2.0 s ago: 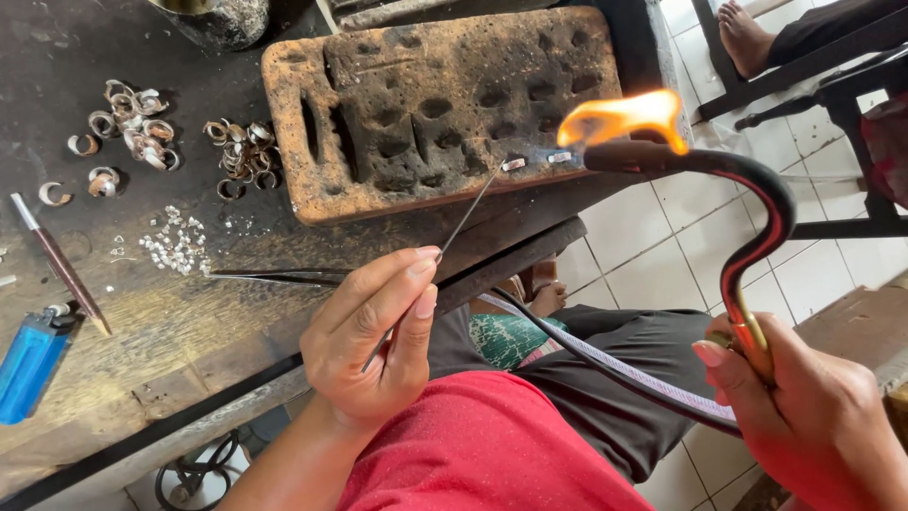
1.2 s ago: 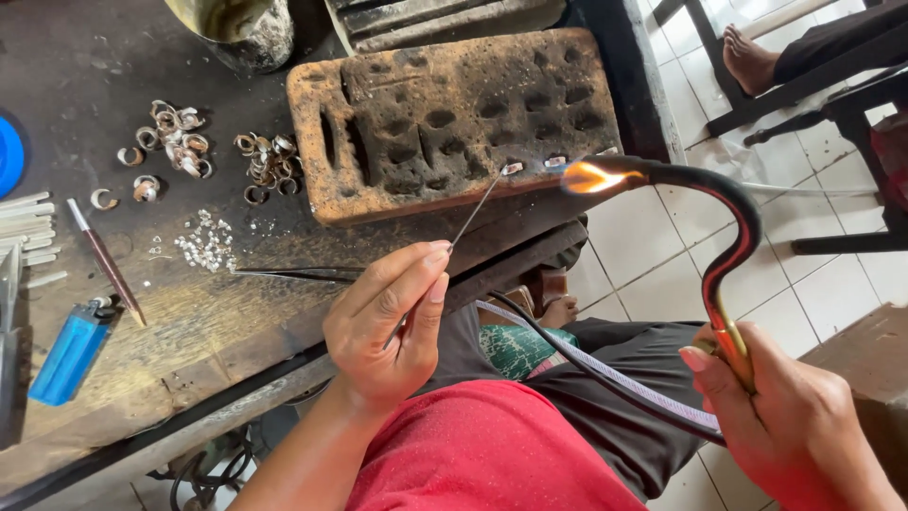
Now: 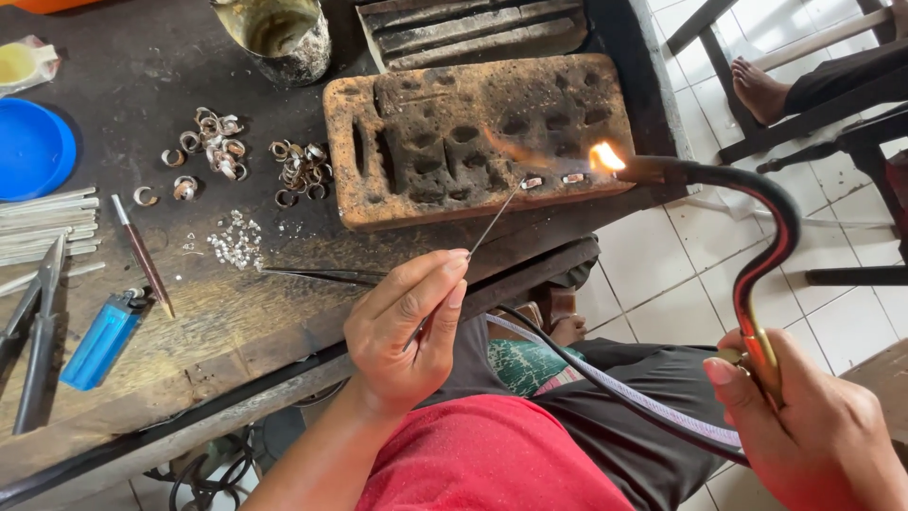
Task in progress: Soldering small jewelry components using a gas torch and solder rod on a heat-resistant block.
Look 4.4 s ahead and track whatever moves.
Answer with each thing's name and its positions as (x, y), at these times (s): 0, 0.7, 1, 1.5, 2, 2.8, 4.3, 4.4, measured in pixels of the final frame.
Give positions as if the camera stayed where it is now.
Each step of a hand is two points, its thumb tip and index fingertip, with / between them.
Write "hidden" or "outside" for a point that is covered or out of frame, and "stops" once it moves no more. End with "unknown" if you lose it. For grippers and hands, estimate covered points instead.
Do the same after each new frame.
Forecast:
gas torch with curved neck: (787, 221) (821, 219) (789, 226) (766, 239) (800, 242) (789, 245) stops
right hand: (719, 368)/(733, 367) (732, 364)/(735, 382) (723, 369)/(723, 374) (717, 372)/(716, 380) (729, 372)/(730, 375) (718, 376)/(720, 383) stops

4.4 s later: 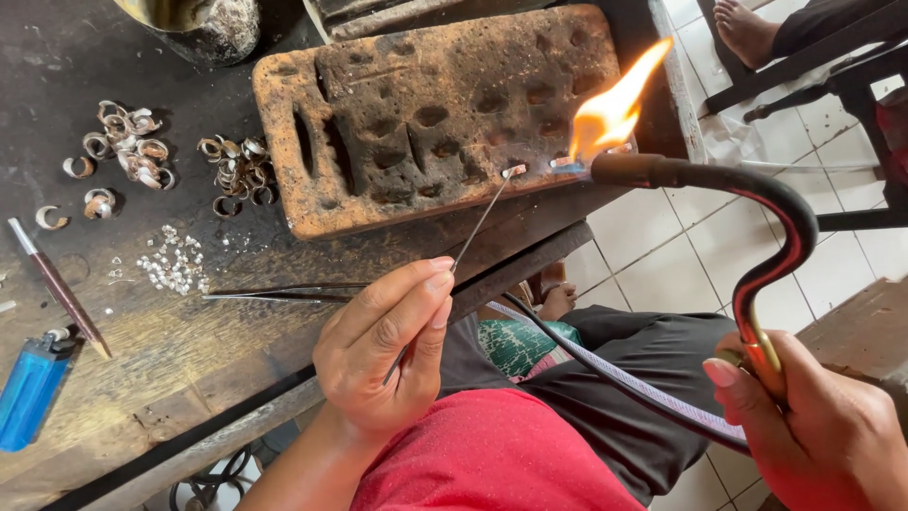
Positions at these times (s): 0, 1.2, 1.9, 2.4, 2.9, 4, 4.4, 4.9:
gas torch with curved neck: (802, 227) (794, 205) (796, 228) (842, 217) (792, 231) (802, 229) (856, 220) (794, 234)
right hand: (726, 371)/(730, 376) (735, 361)/(731, 374) (729, 369)/(735, 367) (740, 366)/(745, 379) (728, 378)/(756, 407) (728, 374)/(736, 386) (747, 370)/(752, 381) (725, 372)/(740, 392)

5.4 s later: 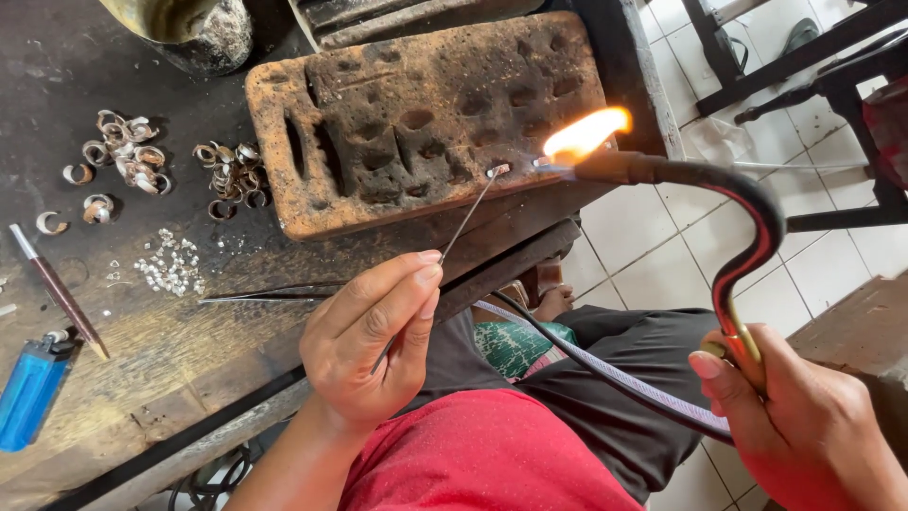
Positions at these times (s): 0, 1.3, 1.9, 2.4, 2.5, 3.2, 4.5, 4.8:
gas torch with curved neck: (769, 224) (761, 225) (763, 222) (766, 219) (765, 219) (771, 212) (746, 234) (800, 216)
right hand: (711, 364)/(723, 381) (703, 362)/(715, 374) (702, 361)/(712, 366) (702, 358)/(708, 367) (701, 359)/(708, 365) (708, 354)/(712, 364) (702, 371)/(739, 396) (722, 358)/(728, 350)

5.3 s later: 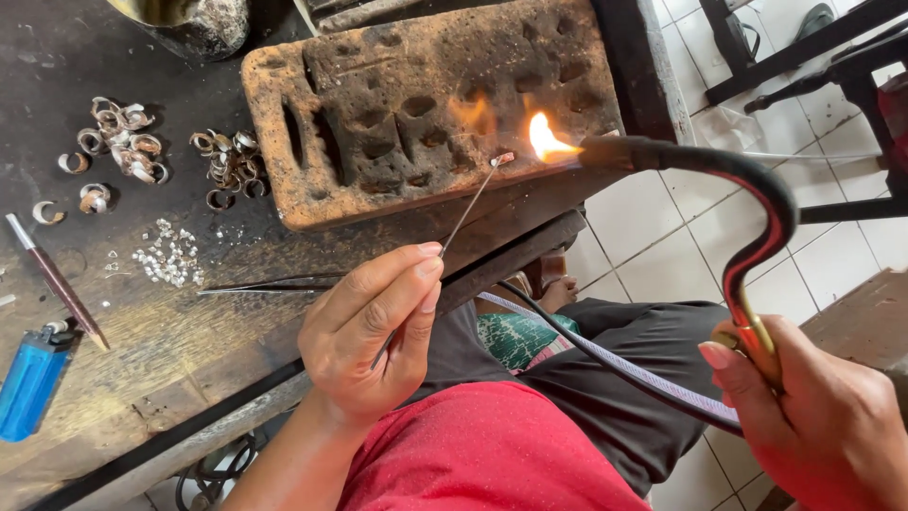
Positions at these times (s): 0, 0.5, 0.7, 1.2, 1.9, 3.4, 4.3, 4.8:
gas torch with curved neck: (782, 212) (743, 220) (793, 205) (783, 212) (765, 215) stops
right hand: (721, 354)/(727, 348) (711, 358)/(736, 371) (727, 352)/(731, 348) (723, 353)/(729, 347) (711, 356)/(721, 355) (709, 355)/(721, 354) (701, 356)/(710, 365) (705, 356)/(710, 352)

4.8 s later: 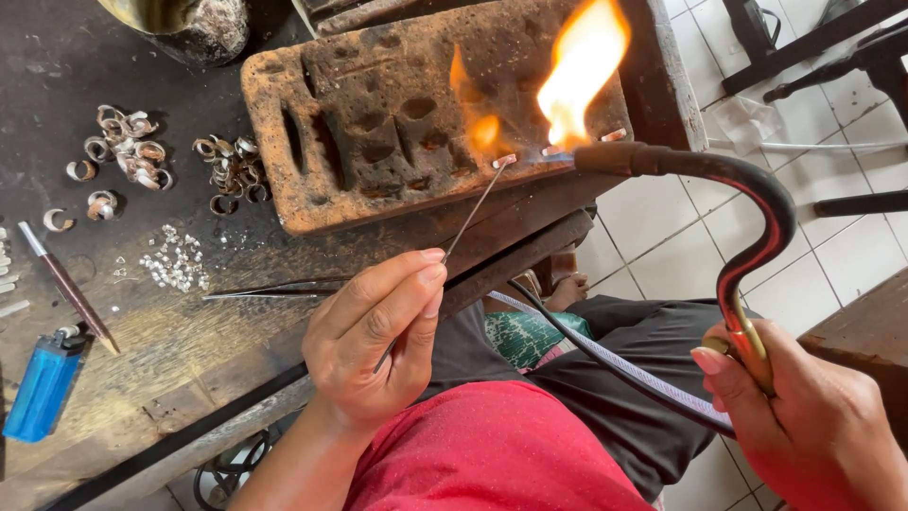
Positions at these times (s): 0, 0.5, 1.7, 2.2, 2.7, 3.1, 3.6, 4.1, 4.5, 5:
gas torch with curved neck: (779, 216) (777, 218) (835, 199) (894, 176) (877, 177) (863, 181) (853, 183) (849, 182) (814, 183) (747, 316)
thin metal soldering rod: (447, 257) (447, 255) (445, 253) (448, 258) (454, 258) (451, 253) (453, 250) (461, 246) (427, 255) (158, 309)
small silver ring: (505, 160) (505, 160) (505, 160) (505, 160) (505, 160) (503, 156) (506, 154) (510, 151) (474, 147) (177, 203)
left hand: (434, 292)/(441, 277) (437, 290)/(441, 276) (435, 289)/(438, 276) (435, 295)/(441, 277) (445, 290)/(453, 276) (445, 289)/(448, 274) (445, 284)/(453, 269) (453, 278)/(460, 260) (423, 287)/(425, 269) (151, 343)/(156, 316)
right hand: (714, 361)/(720, 356) (710, 359)/(718, 361) (725, 349)/(731, 359) (728, 341)/(721, 351) (712, 344)/(713, 350) (707, 346)/(710, 351) (706, 341)/(704, 353) (704, 345)/(707, 361) (712, 337)/(699, 353) (699, 311)/(697, 315)

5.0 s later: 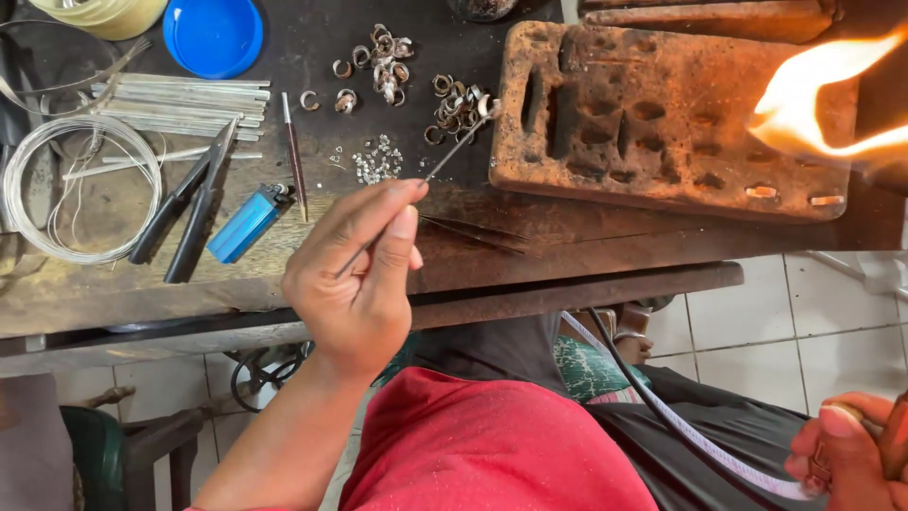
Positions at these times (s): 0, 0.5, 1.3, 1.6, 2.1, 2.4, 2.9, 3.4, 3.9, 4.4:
gas torch with curved neck: (895, 433) outside outside outside outside outside outside outside stops
thin metal soldering rod: (418, 187) (408, 171) (665, 245) (672, 248) stops
left hand: (400, 213)/(416, 193) (389, 191)/(405, 173) (638, 268)/(653, 253) (642, 275)/(660, 260) (651, 278)/(665, 263) stops
right hand: (837, 408)/(829, 412) (838, 415)/(827, 416) outside outside/(907, 495) (873, 484)/(866, 485) (869, 479)/(861, 478) (860, 476)/(853, 476) stops

